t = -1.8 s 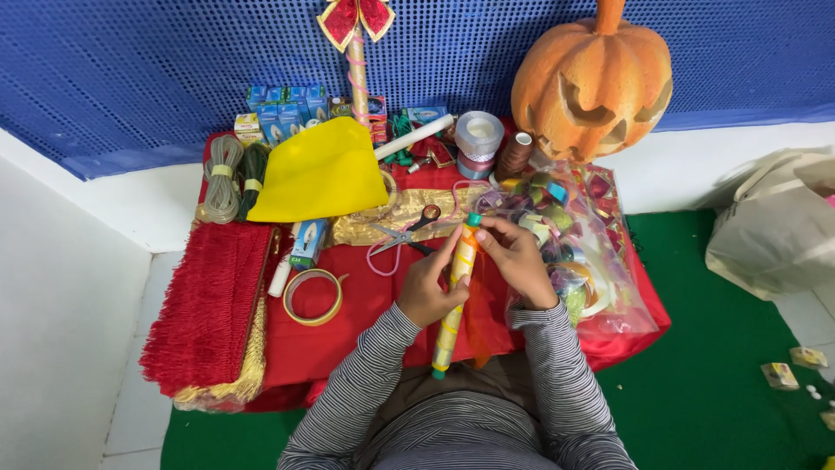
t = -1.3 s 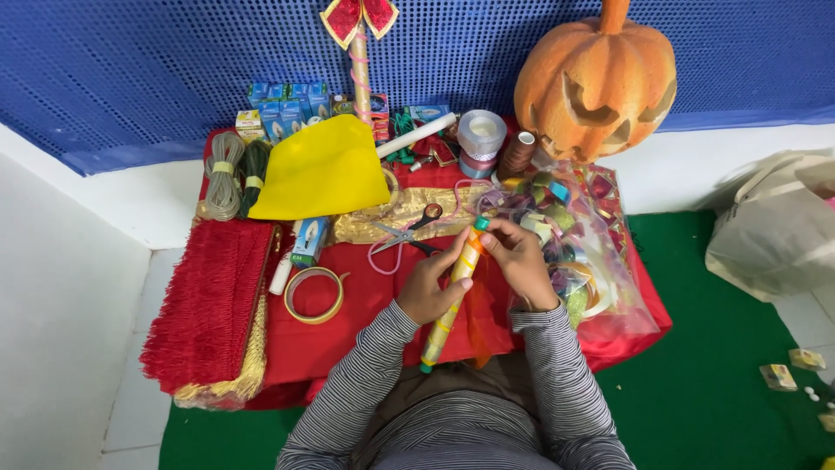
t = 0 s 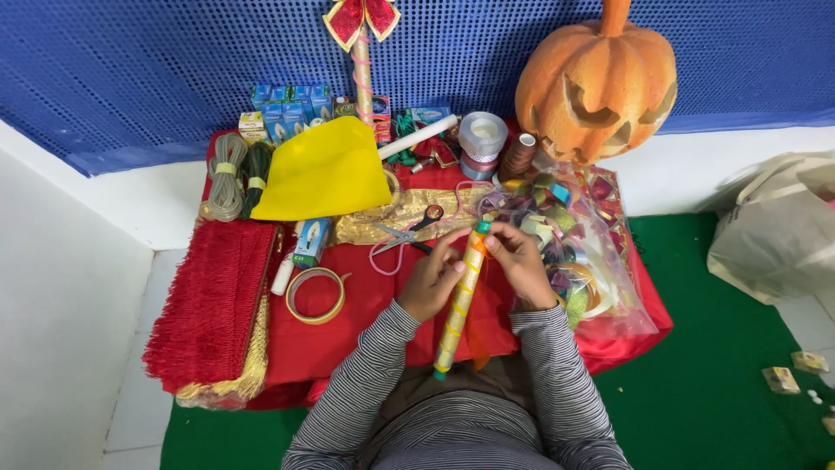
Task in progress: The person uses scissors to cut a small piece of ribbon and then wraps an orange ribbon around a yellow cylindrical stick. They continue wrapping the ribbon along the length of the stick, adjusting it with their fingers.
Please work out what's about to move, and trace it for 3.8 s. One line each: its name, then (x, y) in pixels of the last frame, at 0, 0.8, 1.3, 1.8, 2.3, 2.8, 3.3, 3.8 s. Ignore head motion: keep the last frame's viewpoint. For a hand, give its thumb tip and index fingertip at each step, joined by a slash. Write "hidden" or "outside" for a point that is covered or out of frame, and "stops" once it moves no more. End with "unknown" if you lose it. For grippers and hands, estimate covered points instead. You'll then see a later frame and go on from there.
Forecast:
yellow stick with green ends: (462, 299) (458, 289) (456, 288) (455, 288) (447, 288) stops
orange ribbon: (479, 285) (484, 267) (499, 248) (507, 256) (475, 268) (479, 266) (491, 255) (487, 260)
left hand: (459, 266)/(464, 232) (469, 270)/(450, 231) (464, 268)/(449, 228) (458, 268)/(444, 224) (449, 262)/(441, 222) (457, 272)/(456, 228) stops
right hand: (484, 234)/(477, 228) (482, 251)/(476, 244) (489, 242)/(505, 243) (502, 252)/(516, 258) (484, 282)/(488, 270) (475, 264)/(476, 254) (498, 251)/(496, 252) (490, 254)/(489, 255)

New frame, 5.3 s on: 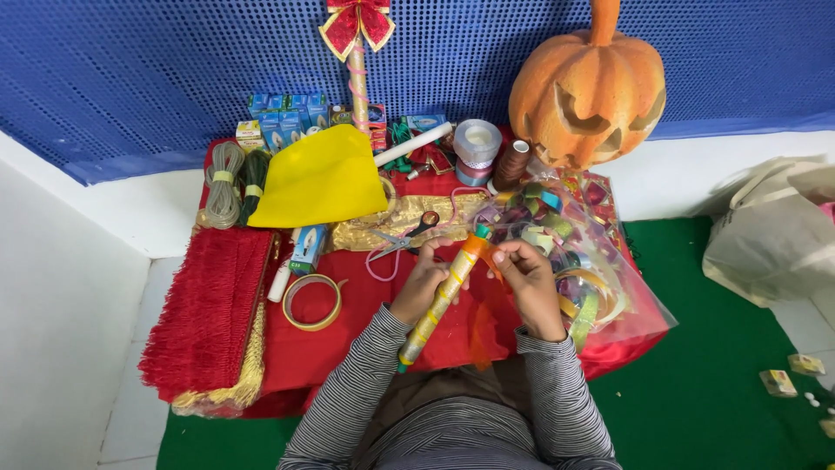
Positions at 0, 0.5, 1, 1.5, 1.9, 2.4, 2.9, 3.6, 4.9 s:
yellow stick with green ends: (444, 299) (442, 297) (441, 297) (440, 298) (440, 303) (443, 307) (452, 310) (465, 296) (461, 291)
orange ribbon: (491, 261) (483, 266) (481, 267) (480, 265) (477, 268) (473, 271) (471, 271) (486, 258) (487, 262)
left hand: (448, 272)/(447, 243) (446, 270)/(446, 238) (445, 269)/(449, 237) (444, 268)/(449, 236) (445, 275)/(456, 239) (447, 282)/(465, 243) (452, 283)/(469, 255) (477, 285)/(474, 259) (472, 276)/(472, 255)
right hand: (496, 251)/(494, 252) (484, 259)/(482, 262) (482, 259)/(480, 261) (481, 259)/(481, 259) (476, 261)/(476, 261) (471, 264)/(460, 257) (470, 270)/(463, 263) (492, 252)/(491, 253) (491, 259)/(487, 262)

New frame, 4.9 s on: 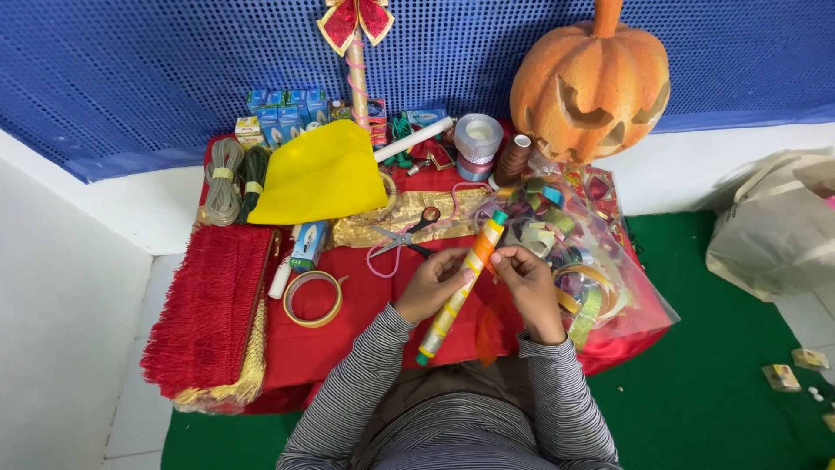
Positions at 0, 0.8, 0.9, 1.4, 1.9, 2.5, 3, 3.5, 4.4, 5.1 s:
yellow stick with green ends: (462, 287) (461, 282) (459, 284) (454, 284) (454, 281) (454, 279) (455, 279) (453, 276) stops
orange ribbon: (488, 258) (487, 261) (485, 264) (480, 262) (476, 262) (473, 262) (473, 259) (473, 257) stops
left hand: (474, 272)/(473, 251) (457, 263)/(461, 239) (455, 262)/(463, 241) (471, 281)/(466, 246) (465, 267)/(468, 251) (454, 258)/(460, 244) (471, 276)/(462, 239) (463, 267)/(450, 237) (453, 255)/(440, 238) (453, 253)/(447, 231)
right hand: (492, 255)/(489, 258) (492, 256)/(491, 257) (488, 255)/(487, 258) (479, 255)/(480, 258) (476, 261)/(478, 260) stops

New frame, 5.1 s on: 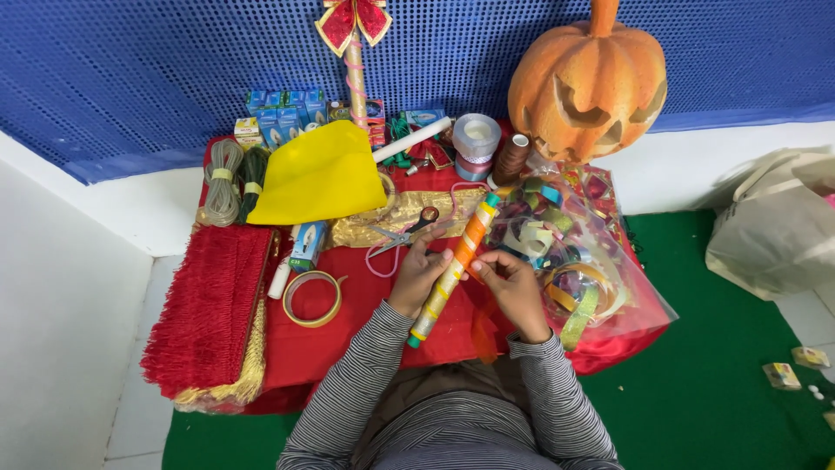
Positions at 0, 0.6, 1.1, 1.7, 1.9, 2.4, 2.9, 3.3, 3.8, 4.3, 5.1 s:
yellow stick with green ends: (454, 270) (459, 270) (461, 268) (454, 259) (453, 261) (455, 266) (460, 268) (456, 272) (460, 273) (476, 270) (476, 270)
left hand: (452, 253)/(446, 232) (452, 254)/(459, 243) (471, 277)/(462, 240) (450, 255)/(440, 223) (449, 256)/(442, 230) (467, 271)/(457, 231) (471, 280)/(467, 242) (461, 255)/(460, 244) (462, 258)/(462, 249) (490, 224)/(472, 194) (497, 227)/(478, 211)
right hand: (469, 261)/(471, 260) (468, 263)/(471, 263) (470, 259)/(471, 262) (466, 265)/(469, 267) (470, 262)/(471, 263) (471, 259)/(471, 262) (470, 260)/(470, 262) (467, 265)/(468, 263) (469, 266)/(467, 250) (478, 268)/(484, 246) (480, 279)/(485, 272)

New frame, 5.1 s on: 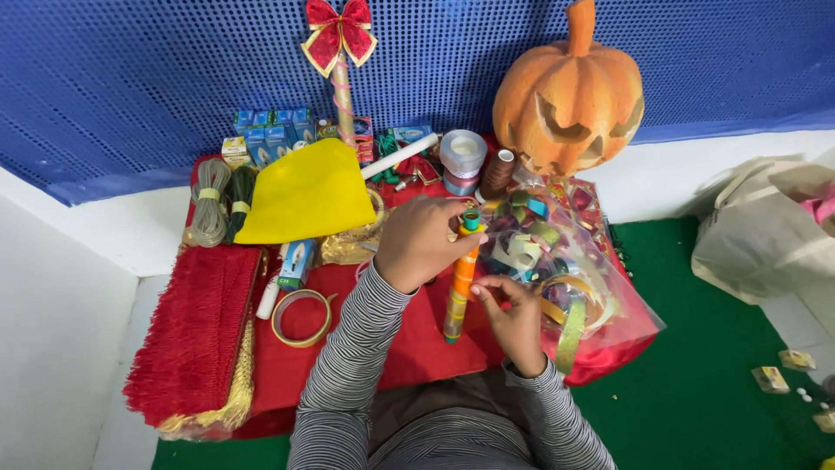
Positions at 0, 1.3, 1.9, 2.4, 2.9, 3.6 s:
left hand: (481, 238)/(462, 223) (460, 258)/(480, 236) (482, 250)/(487, 219) (468, 235)/(481, 224) (463, 239)/(480, 232) (474, 254)/(478, 228)

